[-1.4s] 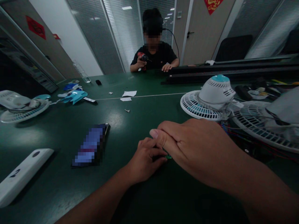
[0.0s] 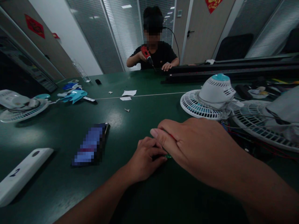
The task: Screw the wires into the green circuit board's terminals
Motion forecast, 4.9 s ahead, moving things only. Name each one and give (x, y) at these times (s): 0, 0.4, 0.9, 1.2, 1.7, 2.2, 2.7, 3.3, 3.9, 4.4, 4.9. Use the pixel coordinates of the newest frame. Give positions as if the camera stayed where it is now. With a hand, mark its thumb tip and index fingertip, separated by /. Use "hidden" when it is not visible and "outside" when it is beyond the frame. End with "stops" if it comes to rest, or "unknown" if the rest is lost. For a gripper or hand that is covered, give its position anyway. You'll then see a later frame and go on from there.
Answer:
right hand: (156, 130)/(165, 139) (162, 131)/(162, 128) (163, 135)/(162, 131) (157, 131)/(164, 137) (159, 131)/(162, 129) (162, 134)/(161, 128) (163, 135)/(162, 128) (164, 137)/(163, 129) (166, 136)/(166, 134) (159, 137)/(165, 137) (161, 132)/(167, 136)

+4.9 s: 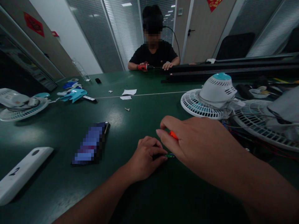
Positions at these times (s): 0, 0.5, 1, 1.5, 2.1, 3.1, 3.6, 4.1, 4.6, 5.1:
right hand: (162, 132)/(168, 135) (164, 134)/(165, 134) (164, 136)/(163, 134) (156, 131)/(169, 137) (164, 134)/(165, 131) (152, 131)/(167, 141) (163, 131)/(164, 130) (164, 134)/(163, 128) (166, 136)/(164, 130) (164, 134)/(170, 140)

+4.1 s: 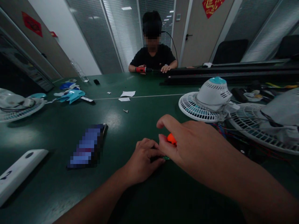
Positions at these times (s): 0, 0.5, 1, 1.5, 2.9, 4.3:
right hand: (162, 137)/(161, 130) (164, 139)/(162, 132) (161, 136)/(167, 143) (157, 138)/(160, 136) (151, 133)/(166, 137) (153, 134)/(166, 136)

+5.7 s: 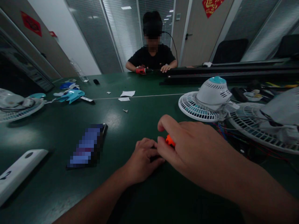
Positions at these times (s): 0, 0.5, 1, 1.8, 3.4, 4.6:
right hand: (159, 138)/(160, 134) (159, 133)/(164, 134) (163, 135)/(162, 130) (152, 132)/(164, 138) (153, 133)/(167, 142) (164, 139)/(163, 135)

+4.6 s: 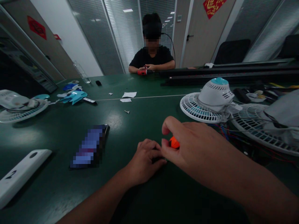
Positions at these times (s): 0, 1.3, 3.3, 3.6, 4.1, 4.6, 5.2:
orange-handled screwdriver: (174, 142) (174, 142) (172, 136) (174, 134) (176, 133) (177, 134) (177, 135)
left hand: (164, 161)/(167, 160) (164, 161)/(167, 159) (151, 189)/(157, 184) (165, 162)/(166, 154) (164, 161)/(167, 158) stops
right hand: (166, 140)/(165, 137) (165, 140)/(164, 136) (164, 137)/(169, 142) (160, 133)/(170, 139) (160, 133)/(170, 135) (163, 135)/(168, 134) (165, 136)/(164, 131)

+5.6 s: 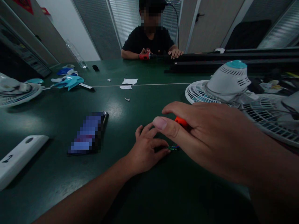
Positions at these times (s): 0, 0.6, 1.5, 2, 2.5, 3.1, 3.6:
right hand: (158, 121)/(166, 120) (170, 120)/(165, 115) (166, 123)/(167, 125) (169, 119)/(169, 122) (170, 123)/(165, 119) (171, 124)/(165, 118) (159, 120)/(172, 127)

